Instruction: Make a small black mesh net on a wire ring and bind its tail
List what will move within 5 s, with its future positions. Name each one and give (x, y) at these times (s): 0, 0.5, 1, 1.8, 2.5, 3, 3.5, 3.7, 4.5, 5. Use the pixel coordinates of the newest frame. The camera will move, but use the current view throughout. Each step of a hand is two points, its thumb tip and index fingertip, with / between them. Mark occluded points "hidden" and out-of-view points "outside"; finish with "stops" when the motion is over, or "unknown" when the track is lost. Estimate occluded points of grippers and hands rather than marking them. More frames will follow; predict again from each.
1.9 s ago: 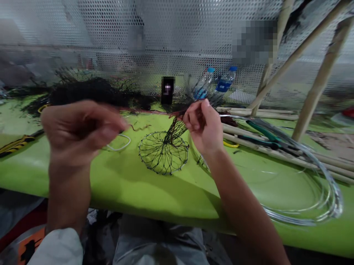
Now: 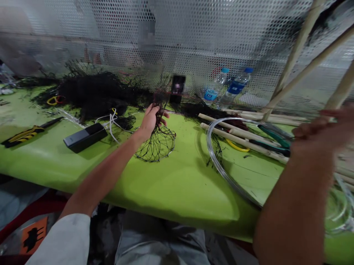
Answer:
black mesh net on wire ring: (157, 132) (159, 136) (161, 136) (157, 136) (159, 140) (158, 149) (157, 156) (158, 149) (155, 140) (155, 143)
thin red-brown cord: (188, 115) (180, 146) (179, 116) (187, 102) (193, 102) (201, 141) (198, 137) (185, 124) (193, 145) (186, 139)
left hand: (160, 106)/(161, 108) (173, 114)/(174, 111) (173, 99)/(167, 105) (175, 99)/(177, 100) (183, 109)/(176, 113) (188, 127)/(178, 135) (186, 134)/(181, 141) (180, 121)/(177, 126) (167, 95)/(165, 109) (172, 98)/(165, 114)
right hand: (325, 90)/(323, 117) (178, 140)/(180, 115) (179, 120)/(179, 128) (201, 101)/(207, 110) (208, 95)/(205, 103) (187, 108)/(190, 115) (185, 121)/(192, 132) (192, 124)/(187, 131) (203, 133)/(206, 137) (164, 122)/(163, 122)

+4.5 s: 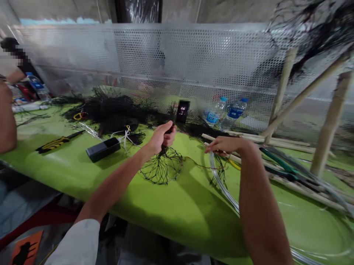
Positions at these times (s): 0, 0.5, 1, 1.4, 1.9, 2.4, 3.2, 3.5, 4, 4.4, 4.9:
black mesh net on wire ring: (163, 155) (163, 158) (165, 171) (164, 173) (165, 166) (162, 174) (163, 171) (165, 167) (163, 170) (164, 167) (165, 167)
thin red-brown cord: (196, 163) (189, 157) (195, 160) (194, 165) (193, 164) (192, 165) (191, 165) (192, 165) (192, 165) (192, 165) (189, 153)
left hand: (175, 120)/(173, 131) (179, 124)/(172, 135) (190, 148)/(185, 156) (187, 151)/(182, 157) (177, 132)/(174, 141) (185, 153)/(179, 159) (185, 149)/(180, 155) (176, 131)/(175, 141) (185, 146)/(180, 153) (181, 131)/(174, 143) (186, 140)/(179, 149)
right hand: (205, 152)/(208, 156) (172, 142)/(170, 141) (186, 142)/(189, 145) (188, 145)/(195, 153) (182, 145)/(180, 151) (185, 148)/(189, 154) (184, 145)/(189, 153) (181, 141)/(179, 147) (186, 144)/(189, 151) (182, 143)/(183, 152) (188, 152)/(188, 158)

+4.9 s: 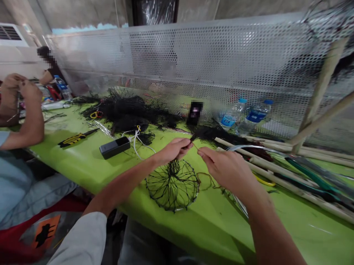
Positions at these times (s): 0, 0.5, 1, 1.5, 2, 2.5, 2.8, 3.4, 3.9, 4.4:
black mesh net on wire ring: (173, 171) (173, 181) (175, 180) (176, 179) (175, 186) (175, 189) (175, 181) (176, 185) (176, 188) (177, 180)
thin red-brown cord: (200, 158) (200, 171) (195, 174) (190, 167) (190, 170) (198, 176) (191, 166) (193, 164) (201, 178) (195, 159)
left hand: (198, 144)/(189, 153) (199, 176)/(191, 178) (191, 165)/(182, 178) (191, 159)/(185, 171) (191, 169)/(183, 176) (196, 181)/(187, 189) (192, 161)/(184, 170) (195, 161)/(186, 170) (200, 183)/(190, 193) (188, 157)/(189, 161)
right hand: (199, 157)/(198, 163) (201, 165)/(209, 176) (195, 172)/(193, 180) (195, 173)/(191, 178) (195, 170)/(195, 177) (195, 167)/(197, 176) (197, 172)/(193, 178) (200, 169)/(197, 174) (196, 166)/(197, 175) (200, 167)/(196, 167)

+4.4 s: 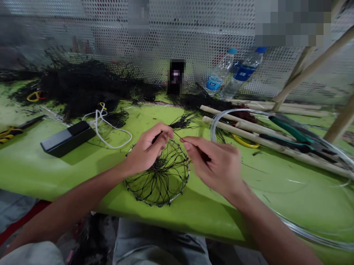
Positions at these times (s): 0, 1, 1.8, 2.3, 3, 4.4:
thin red-brown cord: (178, 135) (184, 129) (179, 144) (172, 141) (170, 141) (149, 128)
left hand: (170, 134)/(171, 138) (178, 145)/(164, 157) (174, 150)/(179, 138) (174, 143)/(178, 141) (164, 136)/(165, 141) (93, 61)/(98, 64)
right hand: (186, 144)/(181, 145) (179, 114)/(192, 121) (183, 138)/(177, 139) (178, 141)/(173, 141) (177, 143)/(176, 141) (182, 146)/(179, 147)

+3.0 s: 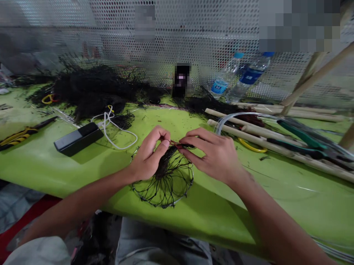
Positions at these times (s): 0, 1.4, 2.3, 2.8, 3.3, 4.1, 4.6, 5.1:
black mesh net on wire ring: (164, 166) (162, 164) (156, 168) (160, 172) (163, 172) (158, 166) stops
thin red-brown cord: (174, 144) (154, 131) (168, 140) (178, 147) (182, 150) (180, 143) (184, 142) (186, 138)
left hand: (170, 139)/(170, 143) (104, 68)/(109, 71) (295, 114)/(294, 94) (178, 153)/(171, 154) (179, 151)/(176, 156) (174, 142)/(175, 144) (178, 144)/(178, 147) (181, 142)/(177, 147)
right hand: (181, 145)/(181, 144) (186, 149)/(184, 150) (172, 147)/(175, 158) (178, 146)/(177, 147) (181, 144)/(182, 145) (185, 145)/(190, 147) (191, 139)/(196, 141) (195, 135)/(199, 137)

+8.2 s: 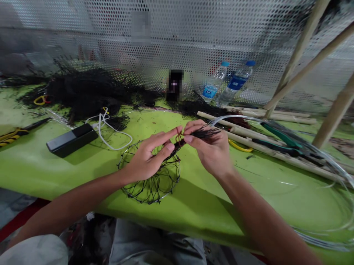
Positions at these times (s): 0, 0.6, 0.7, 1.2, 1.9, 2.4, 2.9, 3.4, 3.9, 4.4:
black mesh net on wire ring: (155, 171) (151, 170) (151, 170) (151, 157) (152, 158) (154, 158) (158, 167) (156, 172) (154, 172) (153, 161)
thin red-brown cord: (179, 136) (174, 137) (176, 138) (174, 129) (162, 120) (184, 145) (181, 132) (181, 134) (182, 152) (175, 132)
left hand: (176, 146)/(184, 127) (172, 135)/(173, 136) (169, 136)/(169, 141) (157, 121)/(159, 126) (136, 124)/(137, 133) (177, 128)/(176, 118) (174, 138)/(178, 134) (175, 143)/(181, 134) (175, 140)/(180, 136) (173, 133)/(173, 134)
right hand: (183, 136)/(186, 133) (176, 136)/(178, 137) (181, 130)/(182, 132) (188, 127)/(187, 128) (189, 126)/(184, 127) (190, 128)/(188, 120) (181, 139)/(181, 135) (182, 137)/(179, 136) (189, 133)/(184, 137) (178, 136)/(180, 148)

